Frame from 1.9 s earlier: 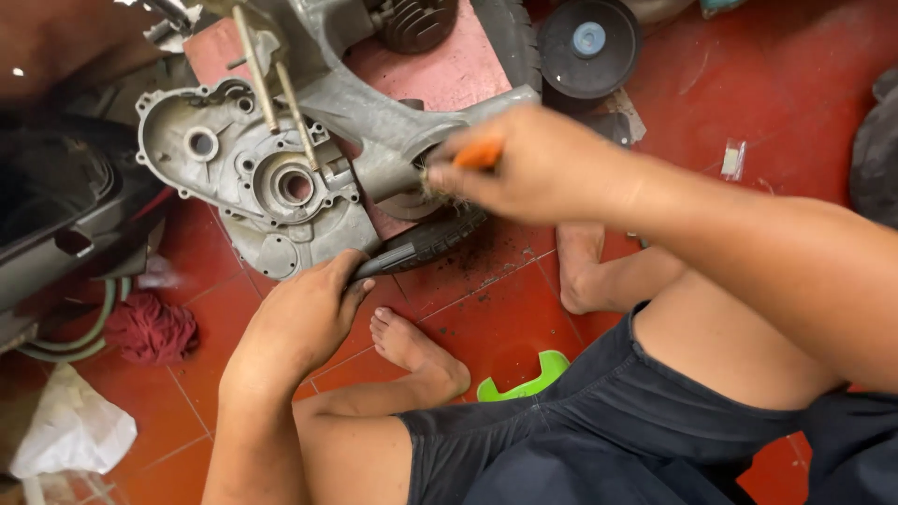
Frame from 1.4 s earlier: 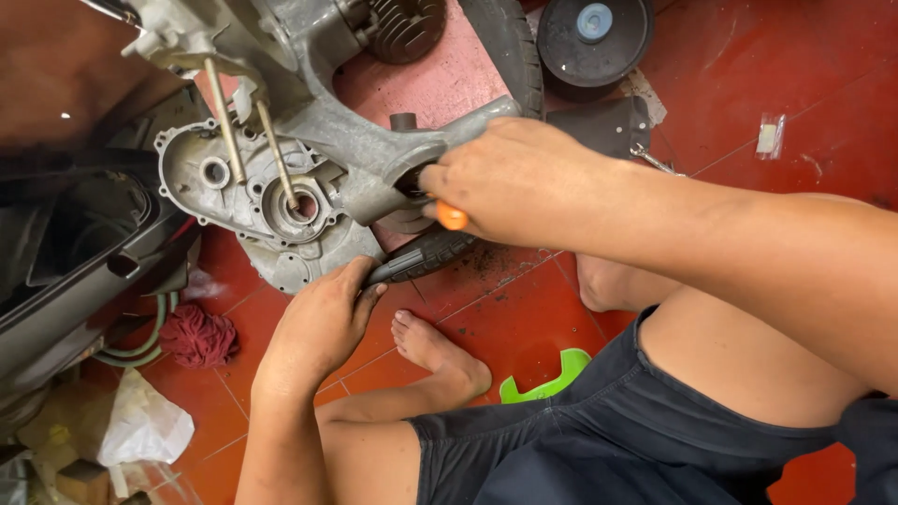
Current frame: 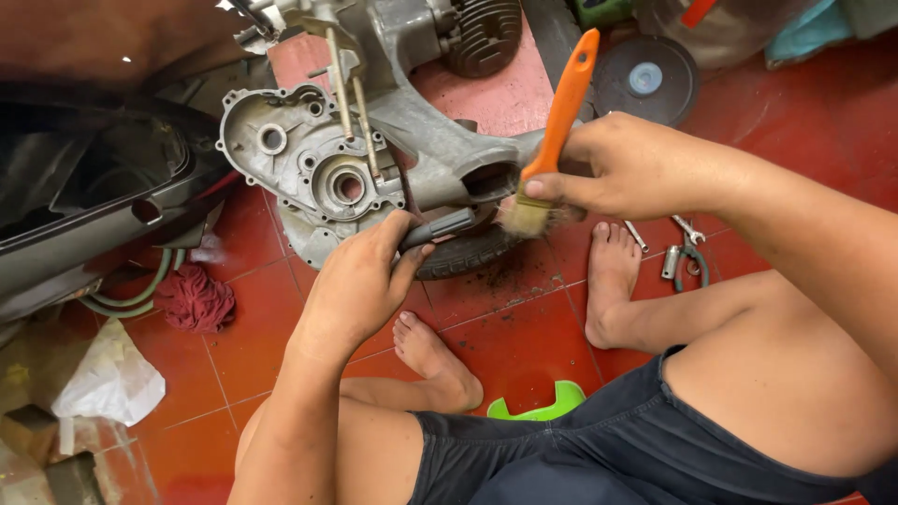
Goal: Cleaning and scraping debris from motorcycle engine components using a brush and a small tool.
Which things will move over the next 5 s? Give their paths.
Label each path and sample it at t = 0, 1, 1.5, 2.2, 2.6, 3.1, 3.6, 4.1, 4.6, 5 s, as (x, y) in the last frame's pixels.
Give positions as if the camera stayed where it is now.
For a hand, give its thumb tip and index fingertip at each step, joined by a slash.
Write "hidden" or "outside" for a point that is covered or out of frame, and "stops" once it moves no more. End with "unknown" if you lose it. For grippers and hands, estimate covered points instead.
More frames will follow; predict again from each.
orange-handled paintbrush: (553, 140) (535, 232) (531, 269) (569, 196) (521, 230) (571, 181) (568, 197) (524, 248) (526, 252) (573, 197)
dark gray-handled scraping tool: (435, 229) (438, 260) (428, 264) (427, 263) (420, 259) (412, 262) (414, 266) (419, 267) (412, 285) (400, 289)
left hand: (422, 256)/(415, 239) (413, 285)/(408, 270) (403, 284)/(400, 271) (402, 287)/(399, 273) (396, 284)/(393, 269) (384, 289)/(383, 276) (386, 290)/(390, 274) (392, 291)/(390, 280) (385, 312)/(384, 294) (380, 307)/(365, 307)
right hand: (528, 185)/(558, 205) (533, 245)/(541, 231) (526, 283)/(521, 273) (562, 204)/(554, 187) (511, 247)/(499, 233) (557, 194)/(563, 182) (561, 209)/(570, 201) (522, 263)/(524, 257) (524, 266)/(523, 254) (579, 202)/(558, 168)

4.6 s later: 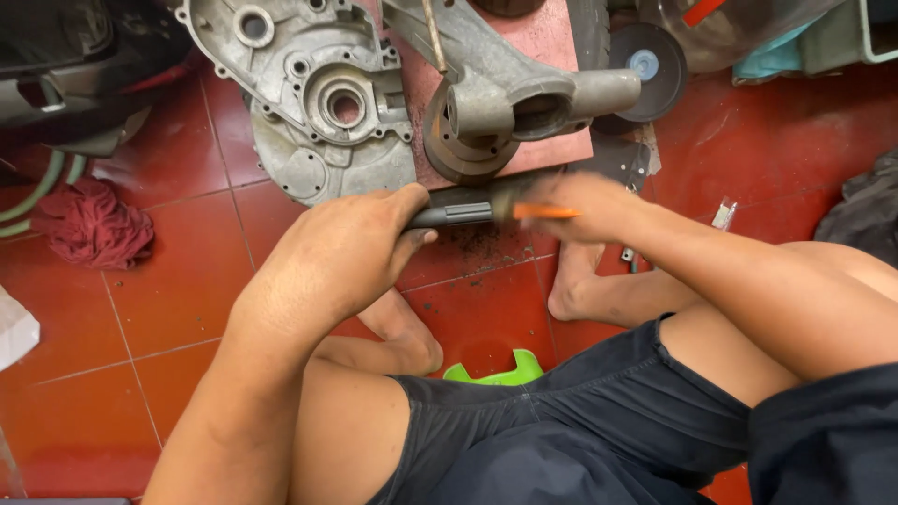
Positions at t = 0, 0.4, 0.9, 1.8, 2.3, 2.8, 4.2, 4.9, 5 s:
orange-handled paintbrush: (533, 210) (577, 164) (564, 177) (586, 191) (518, 244) (552, 229) hidden hidden hidden
dark gray-handled scraping tool: (449, 216) (439, 218) (436, 218) (442, 216) (445, 204) (461, 209) (431, 228) (361, 231) (364, 239)
left hand: (416, 242)/(412, 224) (413, 236)/(392, 234) (407, 239)/(389, 233) (413, 237)/(399, 224) (414, 224)/(395, 221) (430, 227)/(413, 225) (342, 267)/(377, 246) (314, 256)/(303, 264) (307, 263)/(309, 268)
right hand: (531, 223)/(527, 213) (583, 170)/(567, 132) (557, 181)/(556, 146) (571, 202)/(591, 208) (509, 248)/(504, 244) (541, 228)/(552, 237) (445, 272)/(447, 272) (420, 261)/(424, 260) (425, 263)/(429, 262)

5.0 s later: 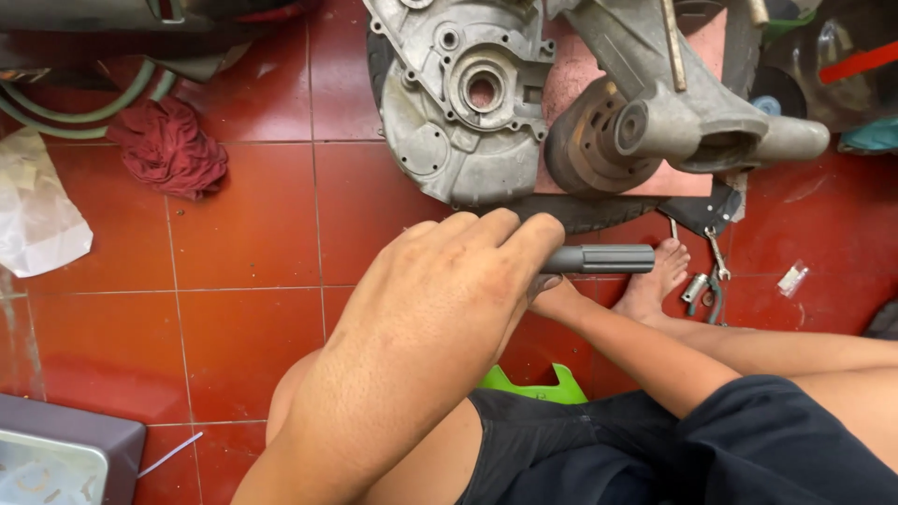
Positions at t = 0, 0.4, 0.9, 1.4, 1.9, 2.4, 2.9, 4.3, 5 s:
orange-handled paintbrush: hidden (531, 286) (510, 333) (575, 279) (822, 210) (800, 238) (834, 211) outside (766, 15)
dark gray-handled scraping tool: (596, 260) (568, 276) (616, 309) (610, 258) (748, 184) (719, 165) (729, 175) (714, 153) (723, 123)
left hand: (515, 267)/(523, 274) (492, 312)/(505, 293) (564, 326)/(543, 322) (580, 276)/(559, 266) (712, 204)/(712, 174) (676, 187)/(681, 155) (698, 190)/(690, 166) (696, 176)/(682, 149) (714, 147)/(697, 123)
right hand: (494, 263)/(496, 263) (525, 284)/(520, 272) (492, 345)/(503, 347) (573, 281)/(560, 278) (795, 220)/(789, 198) (785, 245)/(770, 237) (816, 227)/(799, 193) (881, 190)/(882, 158) (745, 28)/outside

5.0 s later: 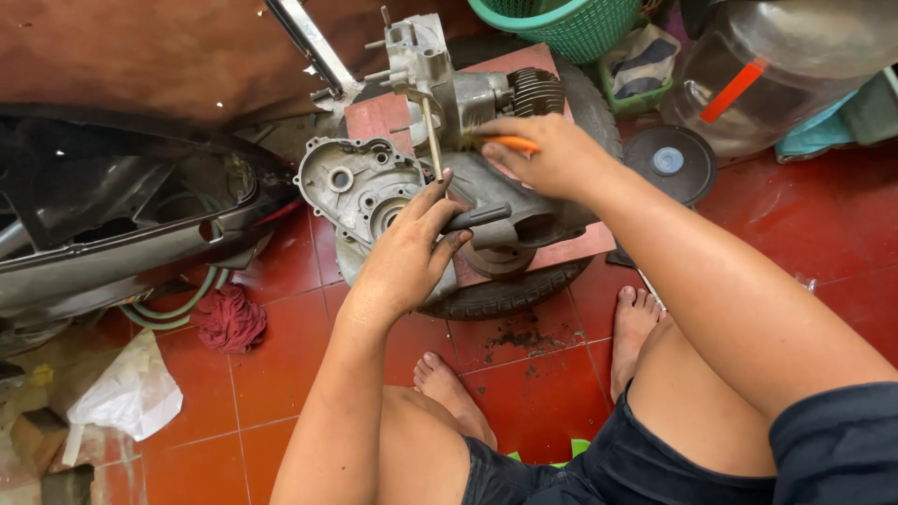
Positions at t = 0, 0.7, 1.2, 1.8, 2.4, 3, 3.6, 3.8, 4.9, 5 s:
orange-handled paintbrush: (498, 142) (529, 123) (549, 152) (551, 171) (596, 204) (577, 263) (564, 266) (565, 262) (574, 252) (578, 244)
dark gray-handled scraping tool: (474, 217) (457, 213) (451, 187) (454, 204) (454, 231) (514, 275) (483, 279) (480, 286) (517, 258) (512, 246)
left hand: (470, 234)/(462, 221) (445, 234)/(439, 221) (443, 183)/(446, 158) (450, 173)/(437, 152) (451, 198)/(449, 181) (488, 280)/(500, 250) (460, 286)/(477, 250) (457, 290)/(473, 251) (499, 279)/(496, 255) (498, 269)/(491, 246)
right hand: (485, 154)/(476, 137) (516, 131)/(505, 122) (529, 168)/(516, 152) (542, 181)/(523, 172) (579, 219)/(568, 209) (560, 284)/(562, 281) (554, 288)/(549, 279) (554, 281)/(549, 273) (545, 276)/(551, 254) (547, 263)/(546, 232)

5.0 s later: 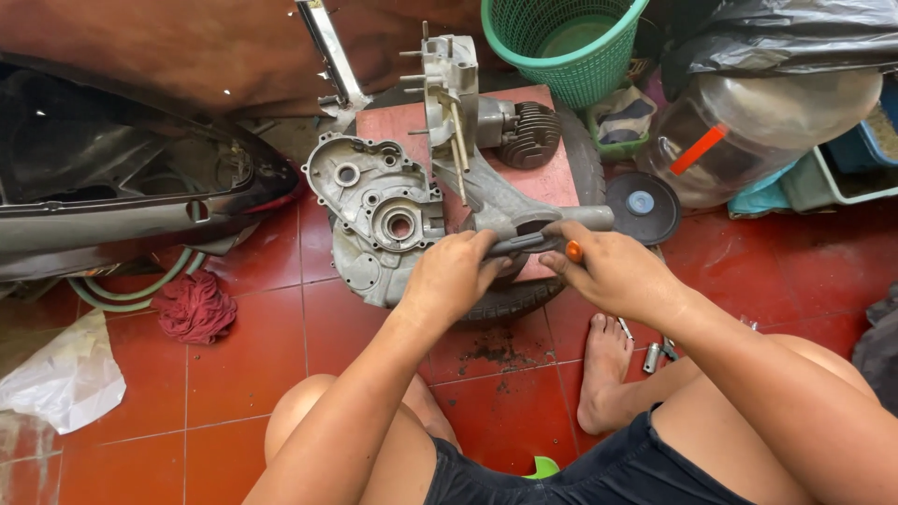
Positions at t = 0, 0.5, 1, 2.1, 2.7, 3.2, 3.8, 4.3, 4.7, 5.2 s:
orange-handled paintbrush: (572, 251) (588, 281) (583, 278) (558, 255) (557, 273) stops
dark gray-handled scraping tool: (516, 244) (542, 303) (558, 308) (539, 273) stops
flat silver crankcase half: (373, 213) (373, 213) (373, 213) (373, 213) (370, 219) (365, 203) (249, 362) (276, 379) stops
left hand: (502, 264)/(496, 243) (517, 307)/(527, 292) (540, 309)/(555, 303) (530, 327)/(527, 310) (332, 196)/(313, 179) (317, 155)/(315, 143) (183, 393)/(170, 391) (234, 431)/(222, 434) (227, 424)/(217, 429) (284, 190)/(278, 175)
right hand: (549, 260)/(548, 234) (582, 267)/(582, 281) (586, 313)/(583, 285) (546, 308)/(549, 286) (396, 289)/(431, 249) (412, 281)/(439, 250) (329, 370)/(317, 309) (332, 366)/(321, 328) (334, 369)/(329, 337) (546, 226)/(542, 199)

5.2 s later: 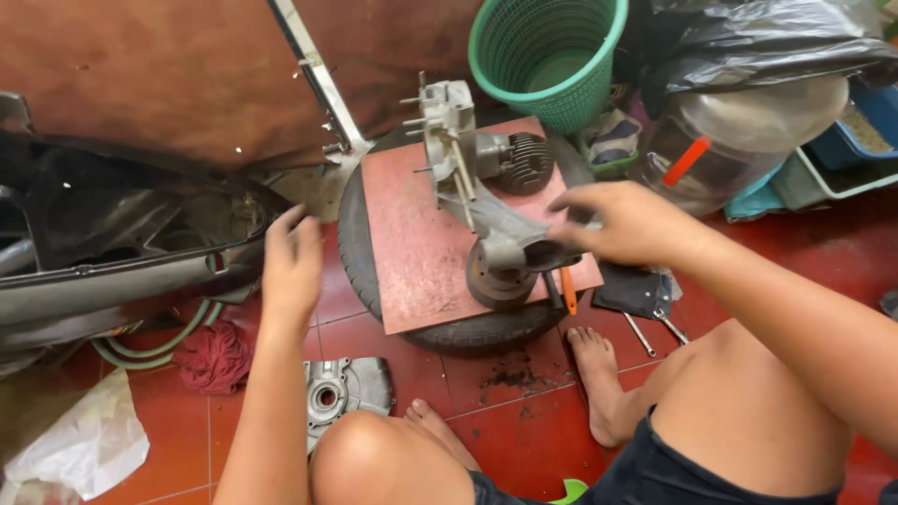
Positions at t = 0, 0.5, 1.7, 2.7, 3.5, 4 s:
large silver crankcase with swingarm and studs: (470, 182) (472, 193) (404, 224) (417, 230) (420, 241) (419, 243)
left hand: (309, 220)/(301, 209) (482, 129)/(444, 78) (359, 260)/(331, 254) (353, 258)/(335, 244) (353, 265)/(337, 239) (360, 266)/(336, 248)
right hand: (556, 232)/(549, 209) (579, 215)/(591, 233) (457, 262)/(486, 239) (474, 334)/(485, 301) (493, 384)/(475, 353) (493, 280)/(494, 238)

